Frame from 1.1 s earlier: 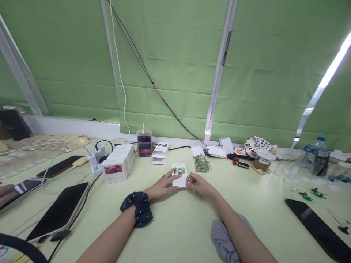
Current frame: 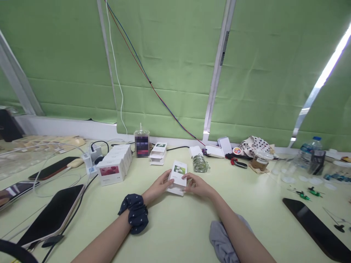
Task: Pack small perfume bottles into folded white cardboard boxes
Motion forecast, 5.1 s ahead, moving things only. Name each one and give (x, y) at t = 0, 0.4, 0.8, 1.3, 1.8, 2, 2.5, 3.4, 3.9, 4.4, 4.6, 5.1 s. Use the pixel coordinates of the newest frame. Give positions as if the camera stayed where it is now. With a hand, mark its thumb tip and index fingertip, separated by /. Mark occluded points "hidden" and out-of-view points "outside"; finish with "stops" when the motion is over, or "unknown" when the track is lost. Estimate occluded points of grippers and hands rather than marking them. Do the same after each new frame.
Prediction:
white perfume box with green picture: (178, 178) (178, 174) (179, 172) (178, 171) (179, 171) (179, 171) (178, 171) (180, 171) (180, 175) (174, 173) stops
left hand: (175, 179)/(175, 168) (173, 185)/(178, 170) (175, 189)/(178, 169) (175, 184)/(177, 169) (175, 184)/(178, 170) (175, 183)/(177, 169) (176, 189)/(177, 170) (174, 180)/(167, 174) (176, 183)/(171, 177) (178, 186)/(172, 172) (177, 185)/(173, 171) (173, 188)/(173, 173)
right hand: (184, 192)/(183, 180) (185, 188)/(183, 175) (186, 186)/(184, 175) (187, 187)/(183, 174) (185, 185)/(183, 175) (185, 186)/(183, 176) (184, 187)/(184, 177) (186, 185)/(192, 177) (185, 188)/(191, 183) (186, 187)/(181, 188) (204, 172)/(200, 171) (219, 164)/(222, 155)

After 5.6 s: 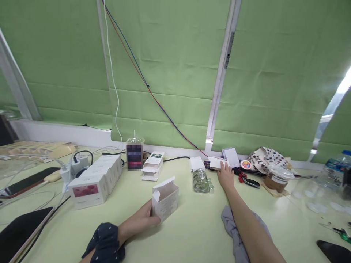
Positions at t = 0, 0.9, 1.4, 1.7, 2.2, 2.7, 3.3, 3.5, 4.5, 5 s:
white perfume box with green picture: (165, 200) (168, 203) (165, 207) (155, 223) (152, 210) (152, 210) (152, 210) (154, 220) (154, 228) (157, 224)
white cardboard insert: (217, 163) (233, 159) (239, 173) (205, 199) outside (137, 258) (148, 256) hidden (160, 238) (162, 229)
left hand: (157, 223)/(168, 197) (160, 220)/(170, 199) (167, 212)/(166, 186) (163, 208)/(155, 190) unknown
right hand: (220, 171)/(221, 162) (228, 168)/(232, 165) (233, 175)/(238, 172) (203, 187)/(212, 183) (162, 242)/(172, 227) (163, 254)/(166, 234) (165, 235)/(190, 192) (176, 221)/(203, 178) (176, 206)/(198, 176) (167, 212)/(190, 180)

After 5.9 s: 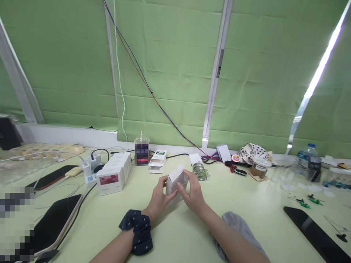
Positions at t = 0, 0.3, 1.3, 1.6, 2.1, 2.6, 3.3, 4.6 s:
white perfume box with green picture: (174, 186) (174, 188) (172, 183) (168, 181) stops
small glass perfume bottle: (201, 175) (201, 175) (199, 175) (200, 175) (200, 173) (199, 174) (186, 192) (181, 193)
left hand: (176, 188)/(171, 179) (175, 187)/(172, 177) (169, 181)/(169, 179) (168, 180)/(165, 174) (170, 182)/(166, 171) (168, 181)/(164, 170) (185, 197)/(183, 178) (180, 196)/(182, 188)
right hand: (180, 184)/(183, 171) (183, 182)/(180, 182) (203, 175)/(202, 166) (207, 176)/(206, 168) (204, 175)/(204, 169) (203, 175)/(203, 170) (189, 195)/(189, 186) (193, 197)/(193, 191)

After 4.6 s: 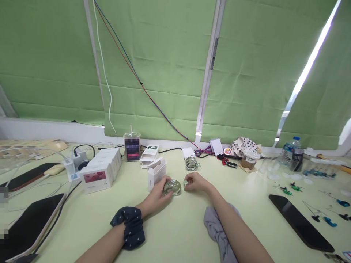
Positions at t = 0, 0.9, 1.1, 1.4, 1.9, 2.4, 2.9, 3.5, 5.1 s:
left hand: (172, 191)/(173, 183) (172, 191)/(172, 185) (172, 190)/(172, 184) (171, 190)/(171, 178) (150, 174)/(144, 162) (152, 187)/(160, 168) (160, 182)/(153, 165) (160, 181)/(152, 165) unknown
right hand: (185, 191)/(185, 185) (186, 192)/(181, 181) (184, 193)/(180, 187) (184, 191)/(181, 189) (184, 189)/(182, 189) (184, 189)/(182, 189) (185, 189)/(183, 188) (185, 188)/(182, 188) (173, 180)/(170, 180)

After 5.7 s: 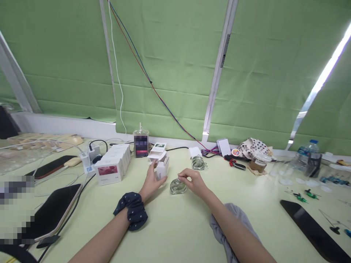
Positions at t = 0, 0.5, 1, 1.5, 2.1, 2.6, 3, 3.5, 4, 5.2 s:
small silver bottle cap: hidden hidden hidden hidden (196, 178) (188, 167) (180, 172) (179, 176) stops
left hand: (165, 175)/(158, 159) (166, 172)/(155, 159) (163, 172)/(155, 159) (164, 172)/(155, 158) (178, 187)/(177, 171) (180, 190)/(179, 180) (180, 189)/(174, 166) (179, 190)/(179, 169) (179, 190)/(181, 173) (166, 173)/(165, 162)
right hand: (180, 177)/(178, 178) (179, 177)/(179, 179) (179, 179)/(178, 176) (178, 181)/(178, 175) (192, 183)/(191, 177) (187, 170)/(189, 166) (182, 173)/(180, 170) (180, 176)/(178, 175) (180, 178)/(179, 172) (179, 192)/(179, 174)

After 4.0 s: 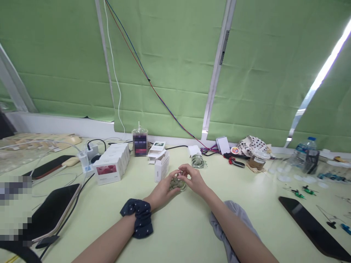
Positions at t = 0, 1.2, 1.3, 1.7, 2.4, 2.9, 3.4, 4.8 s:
white perfume box with green picture: (161, 167) (164, 166) (163, 165) (160, 167) (165, 169) (167, 173) stops
small glass perfume bottle: (178, 184) (178, 185) (178, 185) (177, 184) (179, 183) (179, 183) (180, 182) (187, 171)
small silver bottle cap: (178, 175) (178, 176) (178, 176) (178, 175) (179, 174) (180, 174) (180, 173) (192, 161)
left hand: (179, 188)/(180, 172) (165, 172)/(164, 160) (164, 170)/(161, 157) (160, 167)/(158, 159) (161, 169)/(158, 158) (169, 176)/(160, 156) (169, 179)/(167, 164) (165, 170)/(158, 161)
right hand: (179, 176)/(179, 171) (179, 190)/(178, 173) (179, 191)/(178, 173) (180, 189)/(178, 172) (181, 188)/(179, 170) (181, 187)/(179, 171) (182, 186)/(180, 170) (187, 172)/(193, 159)

